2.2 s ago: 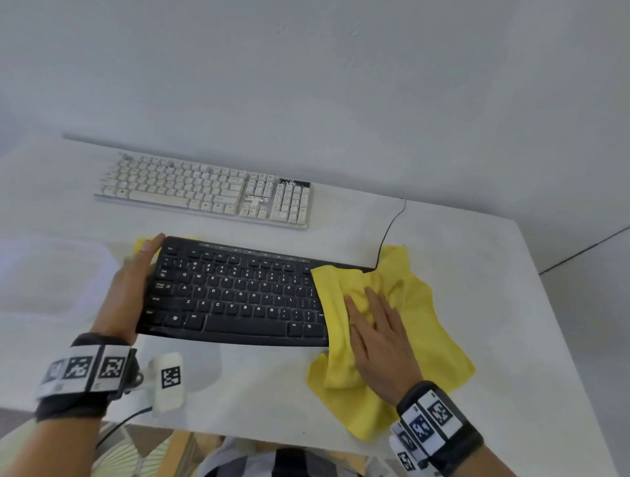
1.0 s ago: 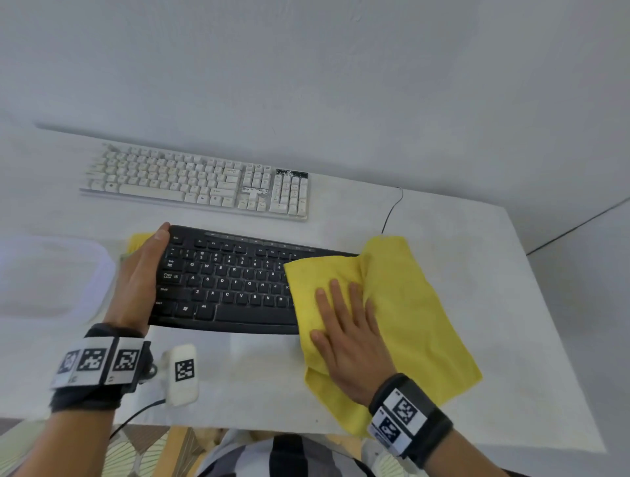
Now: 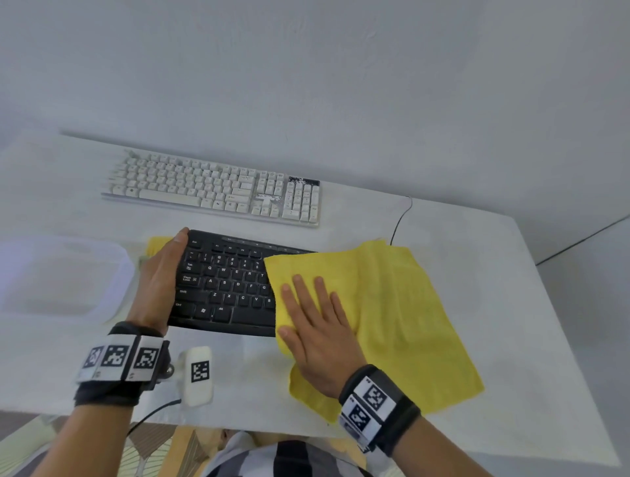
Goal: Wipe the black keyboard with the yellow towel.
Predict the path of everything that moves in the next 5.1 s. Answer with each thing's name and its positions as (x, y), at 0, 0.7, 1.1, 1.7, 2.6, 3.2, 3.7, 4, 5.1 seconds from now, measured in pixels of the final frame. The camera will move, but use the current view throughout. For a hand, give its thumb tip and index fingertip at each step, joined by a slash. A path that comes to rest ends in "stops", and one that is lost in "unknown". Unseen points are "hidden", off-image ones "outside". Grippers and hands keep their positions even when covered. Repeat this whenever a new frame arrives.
yellow towel: (372, 328) (393, 333) (398, 340) (399, 339) (380, 333) (412, 332) (420, 332) (420, 332) (410, 325)
right hand: (283, 326)/(285, 288) (323, 333)/(318, 312) (347, 328)/(347, 310) (345, 332)/(345, 298) (307, 306)/(315, 268) (360, 290)/(366, 261) (379, 292)/(380, 265) (372, 296)/(359, 274) (350, 272)/(339, 257)

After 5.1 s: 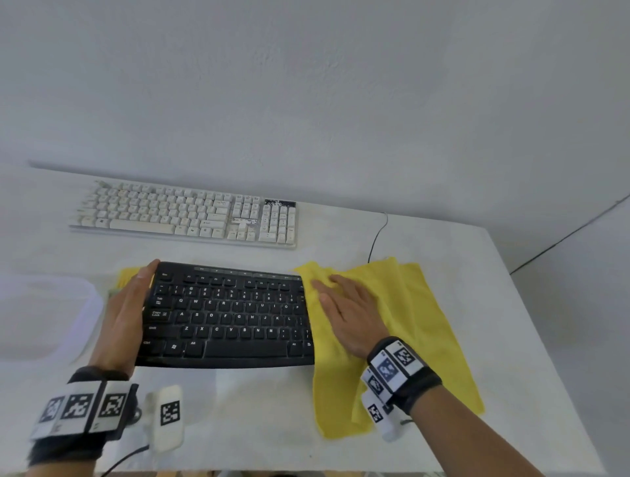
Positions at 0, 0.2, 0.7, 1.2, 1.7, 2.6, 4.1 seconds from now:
yellow towel: (389, 344) (394, 343) (406, 352) (407, 356) (415, 351) (407, 347) (413, 349)
left hand: (152, 262)/(180, 271) (151, 262)/(181, 265) (152, 259)/(179, 266) (152, 258)/(177, 267) (149, 258)/(175, 257) (153, 264)/(170, 265) (148, 261)/(167, 262)
right hand: (325, 294)/(316, 278) (339, 307)/(333, 281) (365, 323)/(370, 294) (358, 350)/(353, 315) (374, 320)/(378, 290) (356, 315)/(365, 284) (367, 320)/(370, 290)

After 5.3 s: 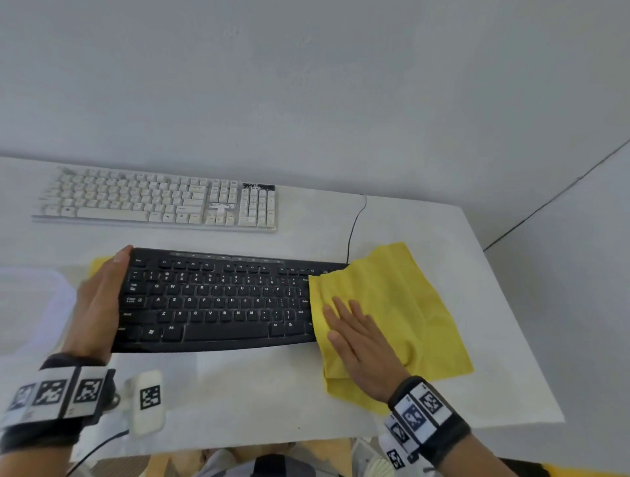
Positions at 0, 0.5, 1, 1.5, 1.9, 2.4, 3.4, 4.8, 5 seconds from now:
yellow towel: (387, 322) (388, 324) (389, 323) (391, 325) (392, 324) (393, 323) (395, 321) (354, 323) (353, 327)
black keyboard: (252, 301) (252, 302) (256, 300) (256, 298) (254, 300) (253, 301) (256, 301) (263, 299) (265, 299)
left hand: (123, 247)/(151, 258) (119, 247)/(146, 253) (118, 246)/(139, 247) (119, 245)/(145, 249) (119, 245)/(140, 247) (121, 242)/(142, 249) (126, 240)/(143, 247) (122, 244)/(153, 254) (116, 242)/(140, 242)
right hand: (335, 334)/(327, 304) (334, 306)/(332, 276) (342, 287)/(348, 262) (344, 301)/(351, 273) (356, 290)/(357, 265) (353, 287)/(351, 262) (357, 288)/(354, 264) (288, 308)/(289, 271) (295, 303)/(299, 267)

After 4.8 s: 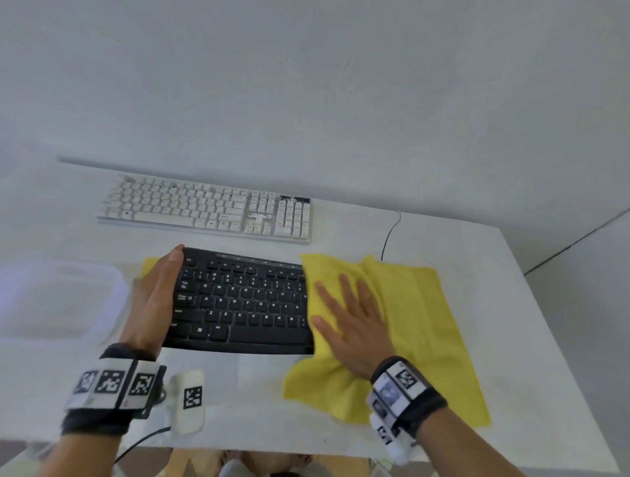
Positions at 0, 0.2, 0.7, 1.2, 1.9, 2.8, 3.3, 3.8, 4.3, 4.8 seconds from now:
yellow towel: (386, 339) (384, 343) (327, 332) (296, 332) (299, 331) (246, 334) (248, 325) (270, 330) (353, 333) (370, 331)
black keyboard: (297, 308) (299, 307) (292, 305) (253, 301) (252, 302) (252, 303) (242, 300) (238, 300) (241, 305) (278, 310)
left hand: (176, 247)/(200, 257) (172, 245)/(189, 246) (171, 243)/(195, 253) (130, 248)/(184, 247) (148, 238)/(179, 252) (127, 249)/(182, 246) (127, 251)/(189, 255) (120, 253)/(177, 251) (134, 242)/(178, 255) (151, 255)/(184, 252)
right hand: (320, 319)/(322, 282) (327, 314)/(331, 279) (269, 313)/(281, 273) (224, 327)/(235, 284) (247, 316)/(255, 279) (170, 340)/(182, 292) (182, 313)/(195, 269) (212, 315)/(236, 272) (327, 302)/(347, 273) (352, 300)/(376, 279)

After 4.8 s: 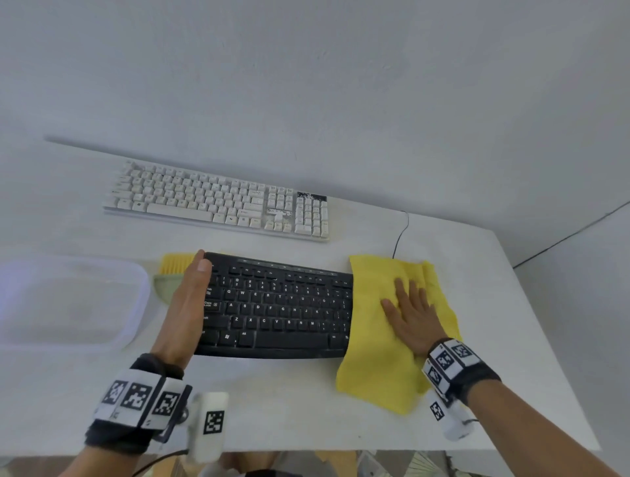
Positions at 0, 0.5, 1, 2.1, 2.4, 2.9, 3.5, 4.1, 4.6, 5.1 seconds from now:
yellow towel: (396, 329) (402, 343) (403, 363) (300, 354) (369, 350) (396, 352) (426, 368) (438, 373) (449, 347) (429, 311)
black keyboard: (320, 312) (318, 312) (319, 313) (315, 312) (313, 318) (314, 315) (321, 314) (325, 311) (305, 314) (288, 314)
left hand: (196, 255)/(216, 250) (195, 255)/(210, 249) (197, 256)/(209, 253) (192, 259)/(208, 255) (195, 256)/(228, 265) (197, 255)/(227, 263) (203, 250)/(233, 267) (219, 250)/(242, 254) (189, 247)/(202, 244) (166, 260)/(180, 250)
right hand: (382, 301)/(397, 279) (390, 315)/(405, 290) (373, 354)/(378, 316) (240, 360)/(244, 311) (354, 338)/(358, 301) (390, 340)/(402, 307) (438, 355)/(435, 339) (449, 347)/(446, 344) (449, 297)/(435, 293) (397, 301)/(391, 306)

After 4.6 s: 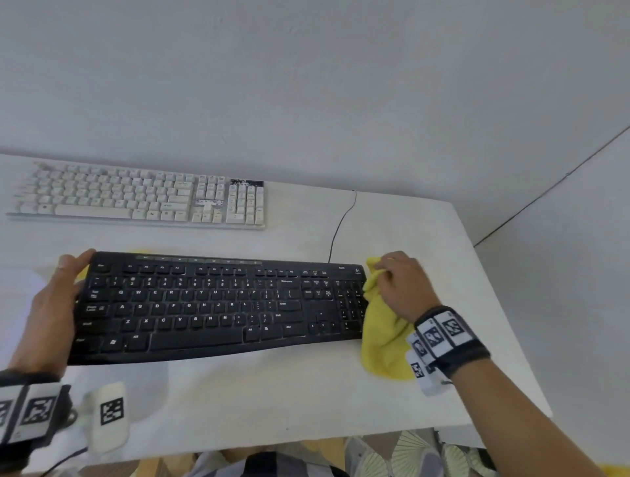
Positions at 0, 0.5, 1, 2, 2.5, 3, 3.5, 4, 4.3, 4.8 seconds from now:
yellow towel: (388, 327) (365, 291) (375, 305) (383, 368) (377, 371) (341, 377) (266, 375) (228, 376) (232, 388) (163, 381)
black keyboard: (226, 307) (224, 307) (228, 304) (228, 303) (227, 303) (225, 301) (216, 304) (215, 306) (206, 304) (218, 304)
left hand: (60, 247)/(99, 243) (67, 263)/(88, 251) (62, 246)/(106, 243) (57, 250)/(101, 248) (60, 246)/(108, 252) (64, 246)/(113, 245) (56, 247)/(106, 255) (55, 247)/(118, 253) (54, 247)/(94, 257) (25, 249)/(106, 244)
right hand: (385, 274)/(374, 272) (330, 284)/(327, 289) (344, 268)/(347, 272) (358, 334)/(354, 321) (347, 340)/(346, 322) (312, 348)/(311, 326) (223, 361)/(221, 339) (183, 372)/(170, 351) (219, 358)/(220, 337) (133, 362)/(110, 341)

